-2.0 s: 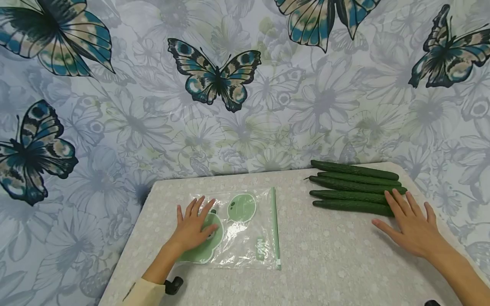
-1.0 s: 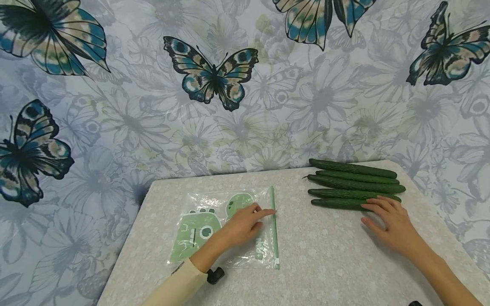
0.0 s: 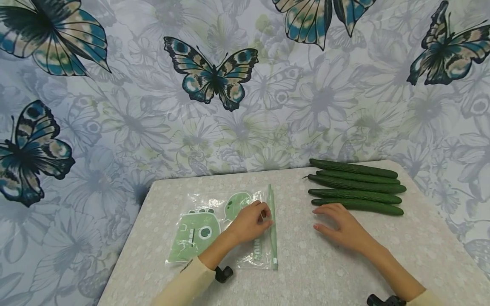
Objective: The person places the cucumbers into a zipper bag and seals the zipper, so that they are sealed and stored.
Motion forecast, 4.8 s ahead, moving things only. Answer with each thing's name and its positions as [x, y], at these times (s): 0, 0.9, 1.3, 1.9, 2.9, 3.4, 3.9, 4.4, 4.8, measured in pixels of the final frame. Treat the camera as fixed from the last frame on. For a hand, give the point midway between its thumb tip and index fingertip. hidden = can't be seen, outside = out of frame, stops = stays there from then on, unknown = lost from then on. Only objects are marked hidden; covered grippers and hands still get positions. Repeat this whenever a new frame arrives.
left hand: [264, 219] [264, 215] [255, 215] [236, 211] [246, 209] stops
right hand: [308, 219] [265, 224] [267, 226] [267, 226] [269, 221] [324, 210] [380, 207] [386, 211] [390, 207]

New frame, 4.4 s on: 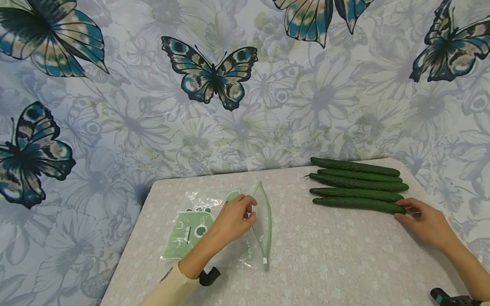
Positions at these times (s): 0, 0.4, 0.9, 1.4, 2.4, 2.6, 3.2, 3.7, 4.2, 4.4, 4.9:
clear zipper bag with green cartoon print: [218, 227] [218, 226] [218, 227] [218, 226] [218, 226] [219, 226] [227, 224] [231, 222] [232, 222] [235, 223] [236, 221]
long green cucumber: [359, 203] [361, 202] [362, 202] [350, 200] [298, 214] [286, 218] [267, 222] [256, 222] [259, 230] [258, 232] [253, 227]
left hand: [248, 208] [249, 207] [248, 208] [248, 207] [250, 206] [252, 206] [261, 202] [264, 199] [262, 199] [265, 200] [270, 201]
right hand: [388, 210] [391, 206] [394, 207] [383, 204] [325, 213] [316, 215] [296, 219] [281, 217] [282, 225] [287, 228] [286, 219]

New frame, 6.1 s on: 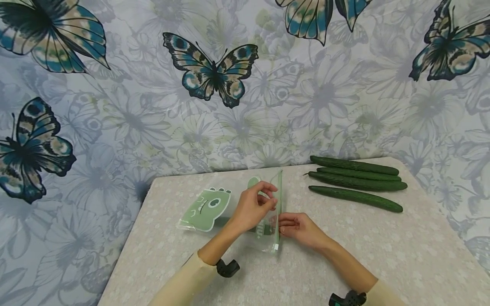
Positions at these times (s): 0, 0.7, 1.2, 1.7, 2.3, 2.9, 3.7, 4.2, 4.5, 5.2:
long green cucumber: [356, 196] [356, 196] [356, 196] [356, 196] [357, 194] [357, 194] [337, 204] [318, 211] [309, 212] [283, 213]
left hand: [270, 195] [264, 203] [261, 202] [260, 203] [261, 202] [261, 202] stops
right hand: [271, 224] [300, 216] [365, 203] [387, 208] [388, 203] [390, 204] [377, 211] [353, 214] [342, 215] [315, 218]

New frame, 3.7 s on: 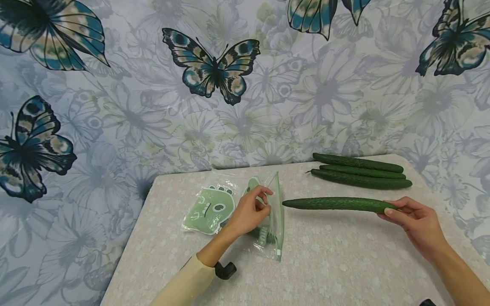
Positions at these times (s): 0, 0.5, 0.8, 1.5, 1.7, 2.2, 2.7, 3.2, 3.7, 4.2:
long green cucumber: [341, 203] [321, 210] [312, 211] [285, 212] [277, 213] [255, 212] [242, 212] [236, 217] stops
right hand: [382, 210] [356, 213] [346, 214] [317, 217] [308, 216] [286, 214] [271, 213] [266, 221] [278, 219] [340, 198]

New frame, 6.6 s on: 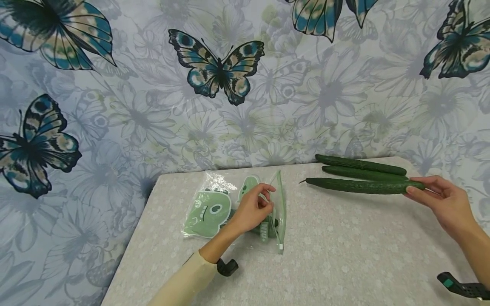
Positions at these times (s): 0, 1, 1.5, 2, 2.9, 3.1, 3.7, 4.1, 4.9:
long green cucumber: [365, 187] [337, 203] [314, 205] [295, 202] [263, 206] [258, 205] [248, 204] [247, 206] [239, 205]
right hand: [403, 186] [375, 193] [350, 195] [331, 198] [290, 200] [286, 200] [273, 201] [273, 206] [264, 205]

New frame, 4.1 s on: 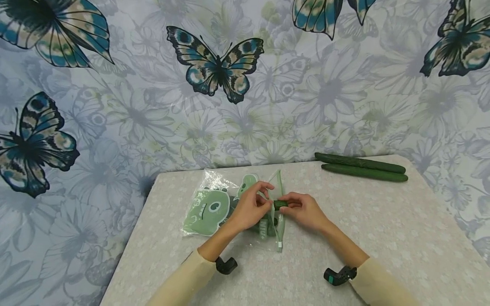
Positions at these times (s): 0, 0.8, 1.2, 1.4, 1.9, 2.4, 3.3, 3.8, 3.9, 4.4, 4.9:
long green cucumber: [364, 172] [364, 172] [364, 172] [364, 172] [364, 172] [364, 172] [366, 179] [368, 177] [368, 178] [369, 182] [357, 180]
right hand: [272, 205] [263, 203] [266, 208] [271, 206] [318, 197] [373, 180] [394, 182] [395, 179] [395, 180] [397, 188] [391, 183]

